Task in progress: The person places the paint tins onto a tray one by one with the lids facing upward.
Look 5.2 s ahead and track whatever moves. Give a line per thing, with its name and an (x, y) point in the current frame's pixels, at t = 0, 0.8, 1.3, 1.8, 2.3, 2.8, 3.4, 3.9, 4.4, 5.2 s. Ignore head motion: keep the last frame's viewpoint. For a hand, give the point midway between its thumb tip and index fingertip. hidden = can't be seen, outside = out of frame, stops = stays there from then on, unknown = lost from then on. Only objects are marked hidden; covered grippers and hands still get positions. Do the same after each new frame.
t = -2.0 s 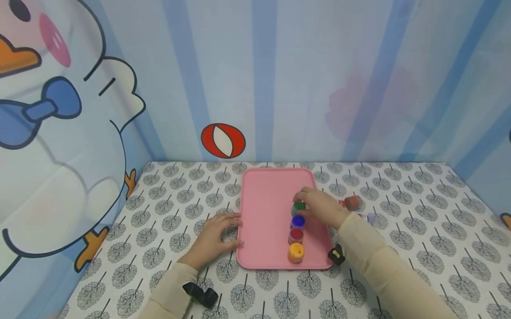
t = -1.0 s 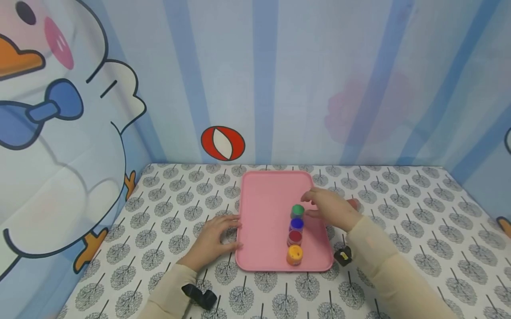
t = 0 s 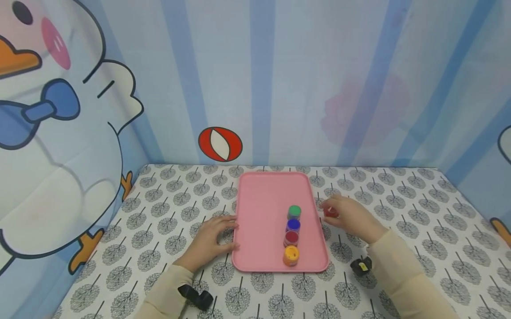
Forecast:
purple paint tin: (358, 223) (358, 223) (358, 223) (358, 223) (358, 226) (358, 225) (357, 226) (357, 225) (350, 223) (333, 231)
right hand: (317, 210) (326, 212) (335, 212) (343, 215) (353, 219) (352, 223) (351, 223) (346, 219) (339, 218) (323, 226)

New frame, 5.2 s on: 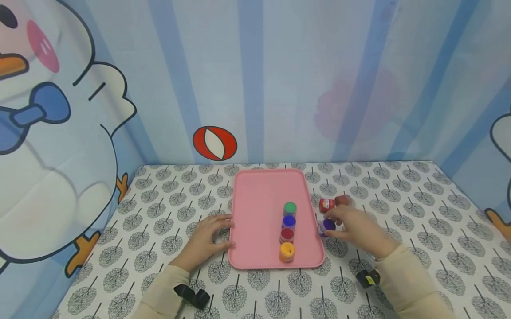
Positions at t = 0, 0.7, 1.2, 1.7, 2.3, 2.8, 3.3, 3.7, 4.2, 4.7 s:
purple paint tin: (327, 227) (316, 236) (312, 242) (311, 246) stops
right hand: (319, 222) (308, 231) (305, 237) (302, 240) (302, 240) (307, 230) (313, 218) (317, 211) (321, 204) (325, 201)

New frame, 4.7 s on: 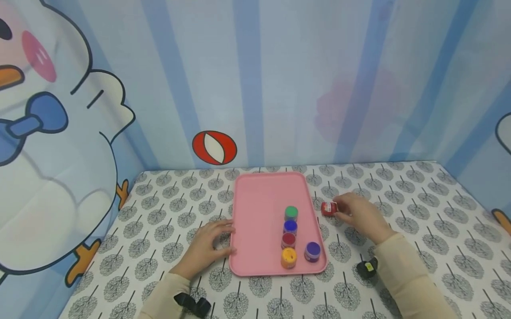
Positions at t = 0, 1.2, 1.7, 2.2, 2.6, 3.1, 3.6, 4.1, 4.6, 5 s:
bright red paint tin: (329, 208) (328, 209) (328, 209) (329, 210) (327, 210) (324, 213) (319, 217) (313, 224) (311, 229) (311, 231)
right hand: (327, 204) (324, 205) (324, 205) (321, 205) (319, 205) (315, 209) (309, 213) (305, 218) (304, 222) (303, 226)

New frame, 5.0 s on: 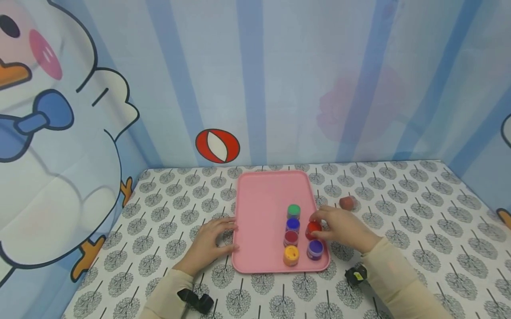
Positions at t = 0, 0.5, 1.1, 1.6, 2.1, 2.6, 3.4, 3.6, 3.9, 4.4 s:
right hand: (306, 224) (305, 224) (306, 224) (307, 223) (310, 217) (314, 210) (328, 198) (332, 198) (336, 197) (340, 198)

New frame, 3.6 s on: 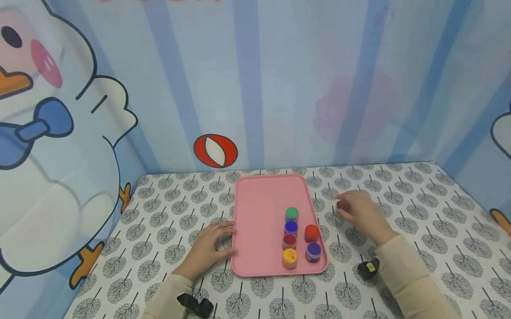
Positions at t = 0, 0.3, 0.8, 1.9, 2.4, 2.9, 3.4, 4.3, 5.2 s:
brown paint tin: (342, 205) (342, 205) (344, 206) (346, 208) (347, 209) (346, 210) (345, 211) (337, 207) (325, 210)
right hand: (329, 200) (333, 199) (337, 200) (341, 203) (341, 206) (341, 207) (339, 209) (329, 202) (317, 207)

